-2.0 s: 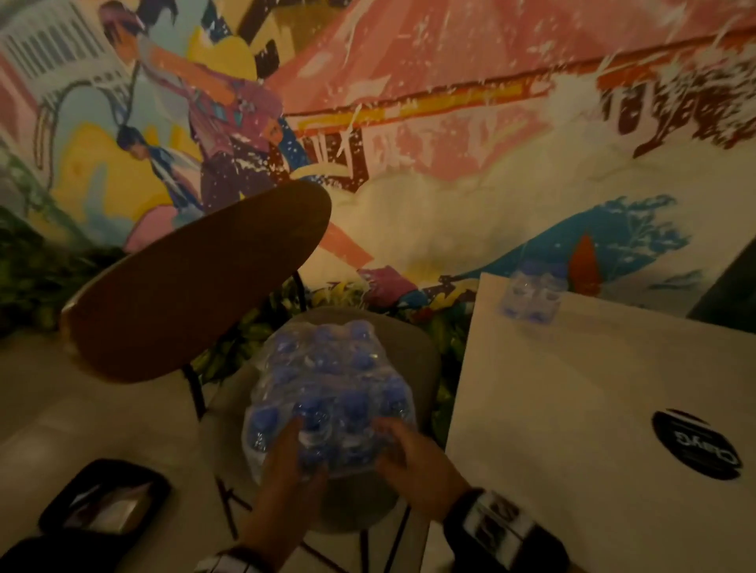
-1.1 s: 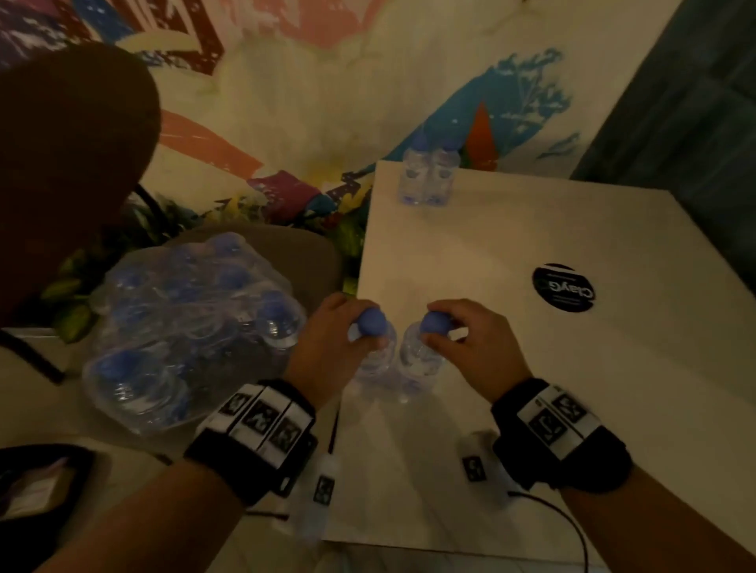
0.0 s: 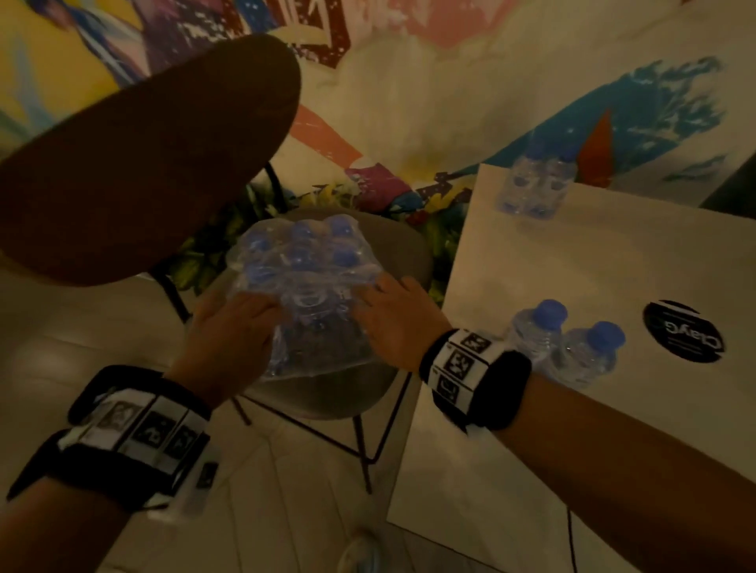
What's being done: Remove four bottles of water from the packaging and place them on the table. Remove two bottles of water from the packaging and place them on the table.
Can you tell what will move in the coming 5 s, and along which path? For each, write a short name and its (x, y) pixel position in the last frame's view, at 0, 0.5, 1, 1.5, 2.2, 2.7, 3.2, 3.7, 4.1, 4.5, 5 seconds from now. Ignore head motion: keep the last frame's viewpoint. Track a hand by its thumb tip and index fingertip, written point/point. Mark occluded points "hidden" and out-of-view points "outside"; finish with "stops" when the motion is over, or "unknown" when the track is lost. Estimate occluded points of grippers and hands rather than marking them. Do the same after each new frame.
small blue-capped water bottle: (257, 342) (264, 347) (445, 415) (637, 409) (634, 378) stops
small blue-capped water bottle: (380, 316) (380, 325) (532, 440) (712, 420) (697, 396) stops
small blue-capped water bottle: hidden hidden hidden hidden (345, 311) (299, 288) (304, 297) (472, 372) (546, 391) (531, 387) (531, 387)
small blue-capped water bottle: hidden hidden hidden hidden (386, 297) (340, 287) (344, 294) (526, 400) (592, 410) (588, 404) (588, 404)
left hand: (266, 333)/(282, 327) (240, 357)/(257, 345) (467, 411)/(470, 400) (691, 382)/(686, 368) (547, 398)/(550, 374) (314, 312)/(302, 287) (318, 300)/(314, 279) (493, 373)/(509, 351) (580, 397)/(574, 377) (437, 362)/(431, 325) (291, 315)/(254, 287)
right hand: (359, 325)/(345, 301) (391, 317)/(380, 297) (566, 412)/(544, 395) (754, 399)/(730, 375) (665, 376)/(641, 352) (336, 320)/(336, 291) (341, 306)/(357, 281) (509, 397)/(529, 369) (587, 399)/(602, 375) (557, 386)/(548, 371) (338, 293)/(341, 281)

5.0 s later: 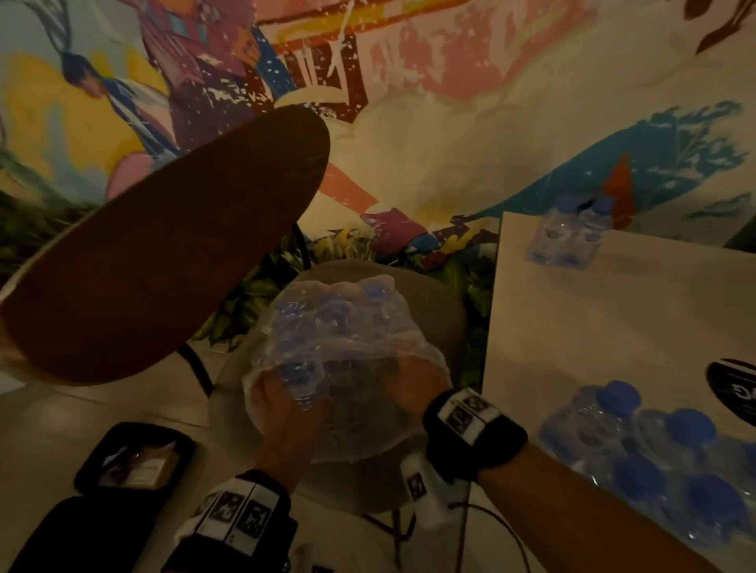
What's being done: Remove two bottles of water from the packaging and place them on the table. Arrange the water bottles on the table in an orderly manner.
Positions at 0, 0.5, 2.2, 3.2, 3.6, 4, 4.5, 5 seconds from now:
small blue-capped water bottle: (301, 382) (336, 400) outside hidden hidden outside stops
small blue-capped water bottle: (377, 302) (379, 336) outside hidden hidden outside stops
small blue-capped water bottle: (291, 323) (291, 323) (291, 323) (291, 323) (329, 395) (374, 482) (591, 566) (584, 551)
small blue-capped water bottle: (335, 321) (335, 321) (335, 321) (335, 321) (358, 365) (452, 481) outside outside
left hand: (330, 396)/(288, 365) (347, 424)/(332, 378) outside unknown
right hand: (379, 369)/(379, 353) (375, 360)/(376, 351) outside unknown

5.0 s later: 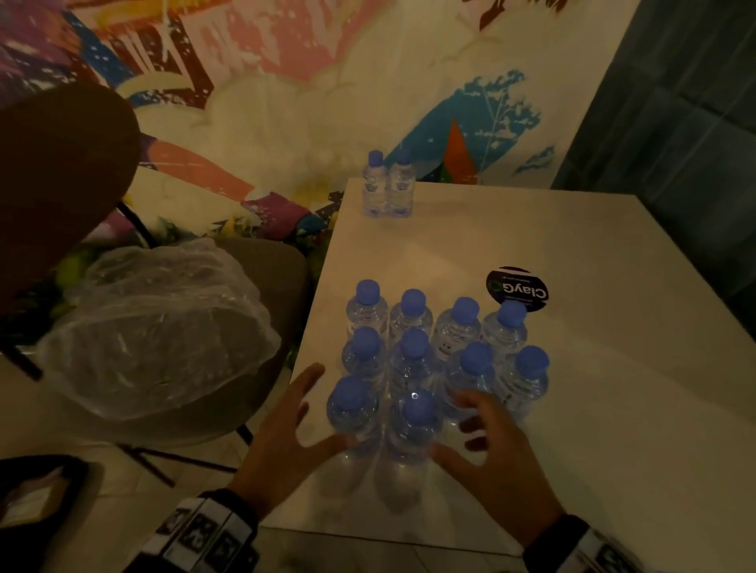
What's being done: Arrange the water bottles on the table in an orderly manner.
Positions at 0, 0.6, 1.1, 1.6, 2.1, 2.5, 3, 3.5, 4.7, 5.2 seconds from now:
small blue-capped water bottle: (367, 311) (368, 315) (380, 290) (436, 200) (434, 186) stops
small blue-capped water bottle: (410, 315) (408, 318) (423, 292) (468, 201) (459, 187) stops
small blue-capped water bottle: (456, 330) (456, 330) (456, 330) hidden hidden hidden hidden (471, 307) (484, 197) (486, 190)
small blue-capped water bottle: (503, 332) (503, 332) (503, 332) hidden hidden hidden (502, 342) (515, 304) (512, 202) (516, 195)
left hand: (363, 441)/(325, 358) (368, 297)/(385, 285) (390, 257)/(401, 254) (442, 170)/(447, 170) (440, 153)/(437, 158) (438, 152)/(452, 142) unknown
right hand: (425, 452)/(444, 400) (410, 302)/(393, 288) (427, 259)/(421, 253) (468, 174)/(464, 171) (462, 158)/(454, 161) (481, 172)/(468, 153) (502, 327)/(476, 306) (526, 259)/(518, 264) (526, 181)/(520, 159) (436, 331)/(396, 317)

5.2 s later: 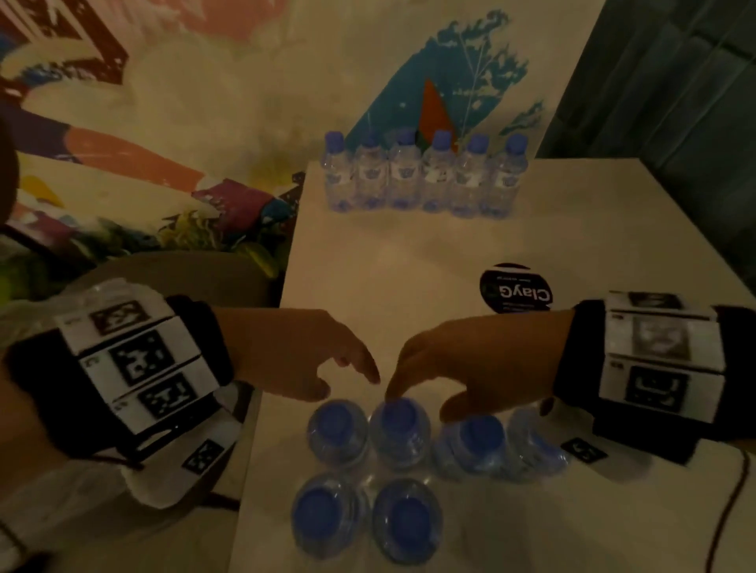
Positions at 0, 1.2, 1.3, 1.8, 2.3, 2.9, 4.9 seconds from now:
small blue-capped water bottle: (338, 431) (347, 202) (344, 200) (342, 189) stops
small blue-capped water bottle: (399, 431) (381, 197) (379, 199) (378, 189) stops
small blue-capped water bottle: (471, 443) (471, 443) (471, 443) (471, 443) (471, 444) (455, 286) (425, 190)
small blue-capped water bottle: (537, 443) (537, 443) (537, 443) (537, 443) (532, 448) (514, 288) (463, 190)
small blue-capped water bottle: (327, 515) (327, 515) (327, 515) (327, 515) (327, 515) hidden (369, 459)
small blue-capped water bottle: (406, 520) (406, 520) (406, 520) (406, 520) (406, 520) hidden (436, 479)
left hand: (344, 388)/(367, 373) (348, 160)/(343, 168) (349, 156)/(344, 158) (377, 211)/(396, 183) (472, 446)/(489, 424) (468, 259)/(464, 255) (395, 446)/(404, 419)
right hand: (428, 414)/(372, 393) (377, 162)/(370, 159) (375, 160)/(370, 158) (437, 229)/(420, 211) (541, 455)/(508, 419) (515, 269)/(502, 250) (441, 478)/(425, 430)

